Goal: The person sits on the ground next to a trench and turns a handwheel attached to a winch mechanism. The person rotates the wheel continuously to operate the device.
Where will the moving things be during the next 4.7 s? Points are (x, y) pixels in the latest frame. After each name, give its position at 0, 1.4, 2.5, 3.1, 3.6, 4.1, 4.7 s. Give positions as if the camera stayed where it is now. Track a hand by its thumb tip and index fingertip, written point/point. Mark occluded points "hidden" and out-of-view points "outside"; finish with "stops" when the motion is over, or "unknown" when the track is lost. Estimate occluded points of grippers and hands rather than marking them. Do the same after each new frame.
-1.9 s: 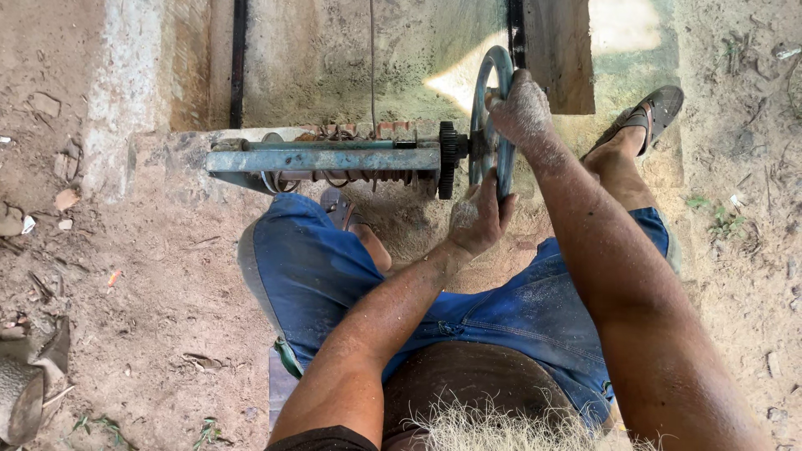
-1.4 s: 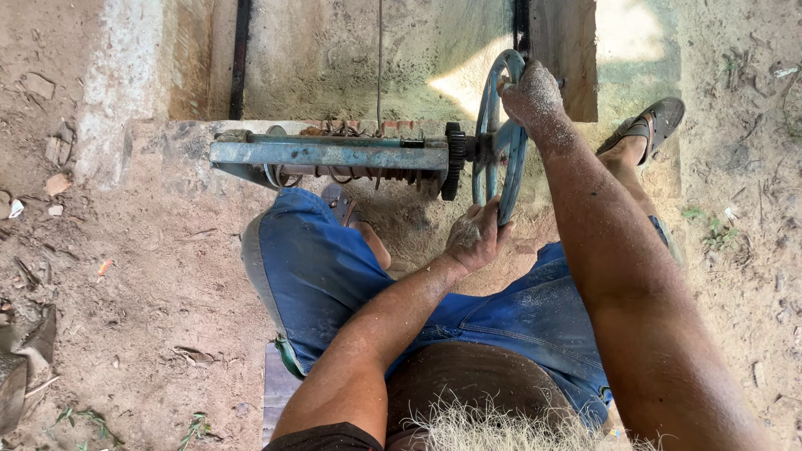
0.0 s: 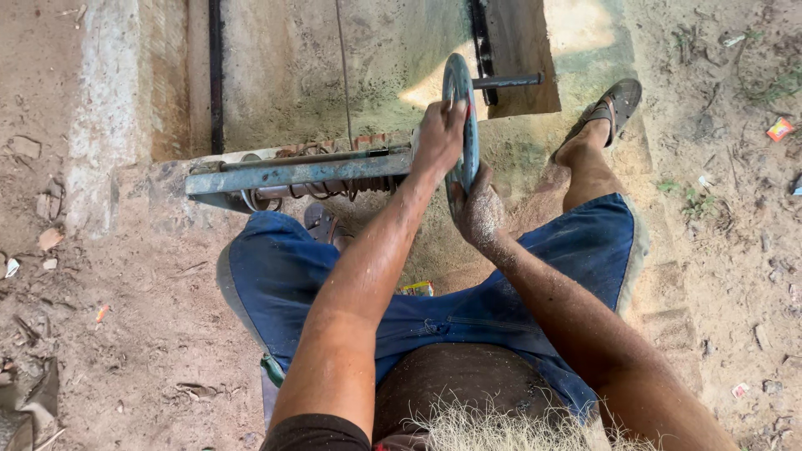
left hand: (462, 105)/(460, 113) (485, 170)/(472, 137) (478, 213)/(454, 177) (436, 176)/(426, 160) (468, 87)/(451, 92) (476, 126)/(455, 114) (478, 203)/(463, 180)
right hand: (456, 185)/(475, 162) (498, 140)/(497, 146) (449, 117)/(470, 92) (454, 165)/(468, 159) (449, 207)/(459, 191) (478, 222)/(469, 215) (471, 103)/(474, 114)

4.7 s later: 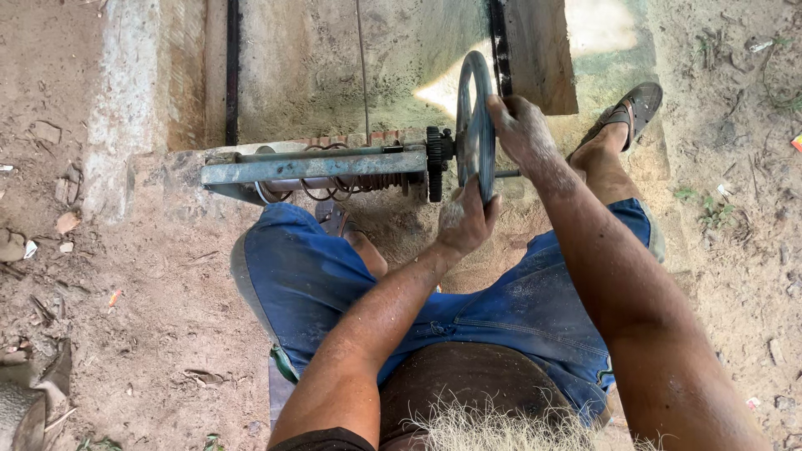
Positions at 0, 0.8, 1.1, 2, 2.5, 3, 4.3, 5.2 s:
left hand: (498, 201)/(484, 176) (452, 221)/(456, 216) (472, 224)/(474, 205) (503, 83)/(466, 68) (494, 131)/(476, 113) (495, 176)/(475, 144) (461, 238)/(471, 215) (483, 83)/(468, 97)
right hand: (497, 98)/(498, 109) (475, 129)/(485, 127) (474, 146)/(487, 141) (470, 180)/(488, 162) (464, 217)/(478, 202) (503, 128)/(496, 124) (470, 157)/(486, 144) (466, 191)/(477, 186)

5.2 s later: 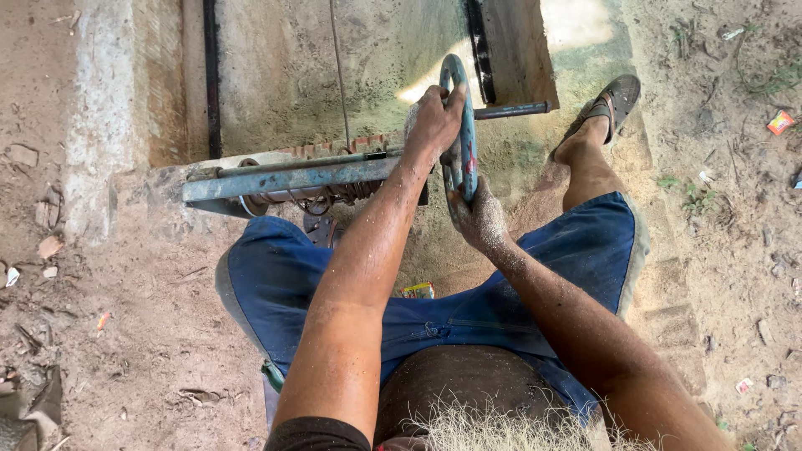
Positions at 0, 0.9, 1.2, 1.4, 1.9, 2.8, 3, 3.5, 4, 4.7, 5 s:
left hand: (462, 86)/(449, 100) (451, 145)/(470, 129) (470, 174)/(463, 164) (470, 198)/(464, 199) (447, 233)/(457, 203) (471, 77)/(451, 86) (473, 96)/(458, 97) (483, 142)/(483, 119) (481, 193)/(486, 175) (465, 202)/(464, 171) (438, 165)/(450, 159)
right hand: (451, 193)/(462, 188) (468, 218)/(474, 214) (478, 133)/(481, 128) (445, 118)/(464, 102) (449, 165)/(466, 170) (445, 227)/(461, 231) (448, 233)/(463, 233) (506, 169)/(501, 167) (453, 90)/(478, 69) (472, 118)/(486, 105) (457, 150)/(476, 132)

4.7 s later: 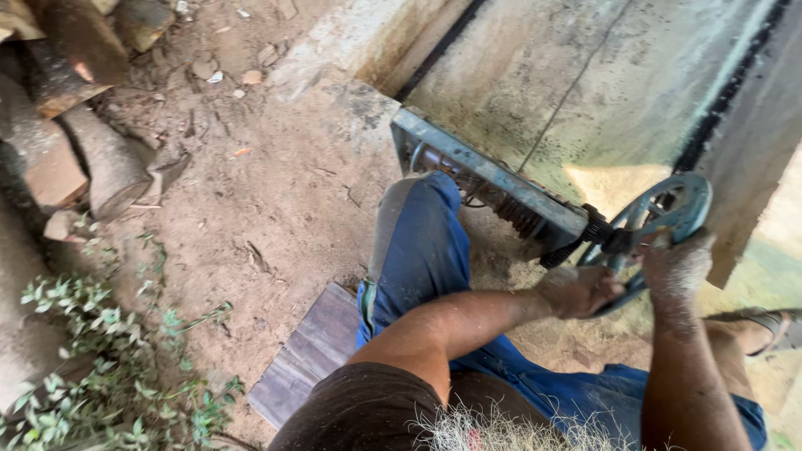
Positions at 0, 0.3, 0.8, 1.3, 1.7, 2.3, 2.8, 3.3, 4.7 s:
blue metal handwheel: (642, 242) (634, 242) (631, 240) (635, 235) (630, 232) (637, 227) (623, 231) (617, 233) (621, 245)
left hand: (623, 290)/(629, 267) (616, 246)/(616, 249) (700, 192)/(678, 178) (644, 208)/(691, 211) (627, 229)/(668, 229) (636, 272)/(631, 247) (583, 297)/(592, 278) (567, 308)/(571, 291) (664, 206)/(667, 204)
right hand: (668, 233)/(685, 231) (638, 247)/(667, 246) (607, 265)/(622, 262) (593, 283)/(606, 281) (587, 301)/(594, 292) (675, 219)/(689, 208) (660, 192)/(670, 202) (622, 219)/(628, 220) (563, 321)/(582, 267)

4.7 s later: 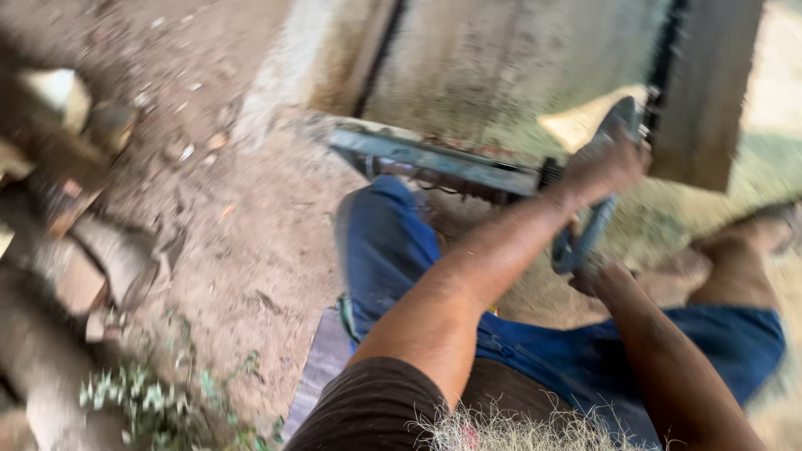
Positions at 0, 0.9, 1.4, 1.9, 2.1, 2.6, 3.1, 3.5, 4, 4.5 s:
blue metal handwheel: (597, 188) (589, 167) (577, 177) (574, 179) (576, 180) stops
left hand: (623, 136)/(624, 133) (570, 217)/(597, 208) (584, 255)/(573, 217) (555, 269)/(552, 237) (545, 264)/(554, 234) (555, 162)/(552, 154) (617, 125)/(589, 124) (606, 165)/(592, 151) (589, 215)/(578, 185) (580, 248)/(568, 212)
right hand: (568, 280)/(568, 221) (611, 124)/(623, 118) (591, 126)/(615, 113) (583, 152)/(605, 125) (581, 161)/(615, 135) (565, 205)/(603, 179) (556, 235)/(594, 211) (563, 265)/(565, 244) (613, 168)/(619, 158) (589, 155)/(618, 130)

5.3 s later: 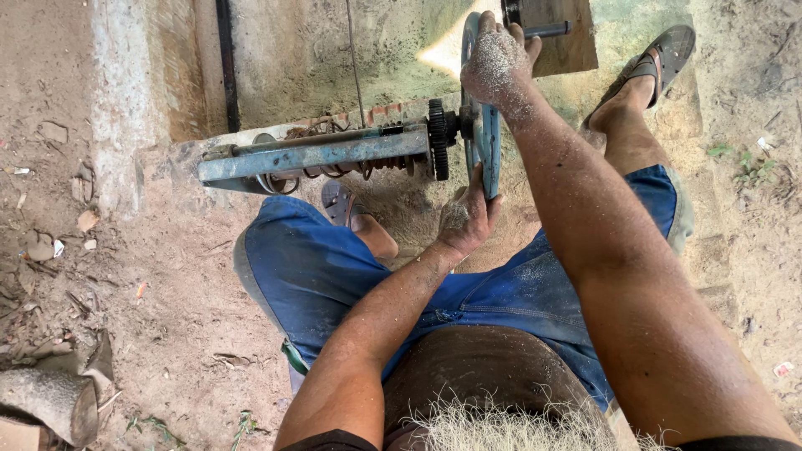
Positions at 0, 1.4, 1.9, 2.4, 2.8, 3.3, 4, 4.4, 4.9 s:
left hand: (499, 203)/(494, 174) (490, 46)/(473, 61) (477, 93)/(491, 59) (495, 108)/(479, 95) (501, 160)/(495, 133) (476, 171)/(497, 162) (495, 191)/(488, 172) (449, 138)/(450, 124) (470, 43)/(456, 46)
right hand: (480, 68)/(488, 12) (483, 167)/(505, 117) (482, 189)/(506, 132) (535, 133)/(523, 119) (480, 91)/(493, 65) (470, 62)/(483, 44) (474, 69)/(489, 39) (473, 99)/(496, 58) (482, 144)/(509, 102)

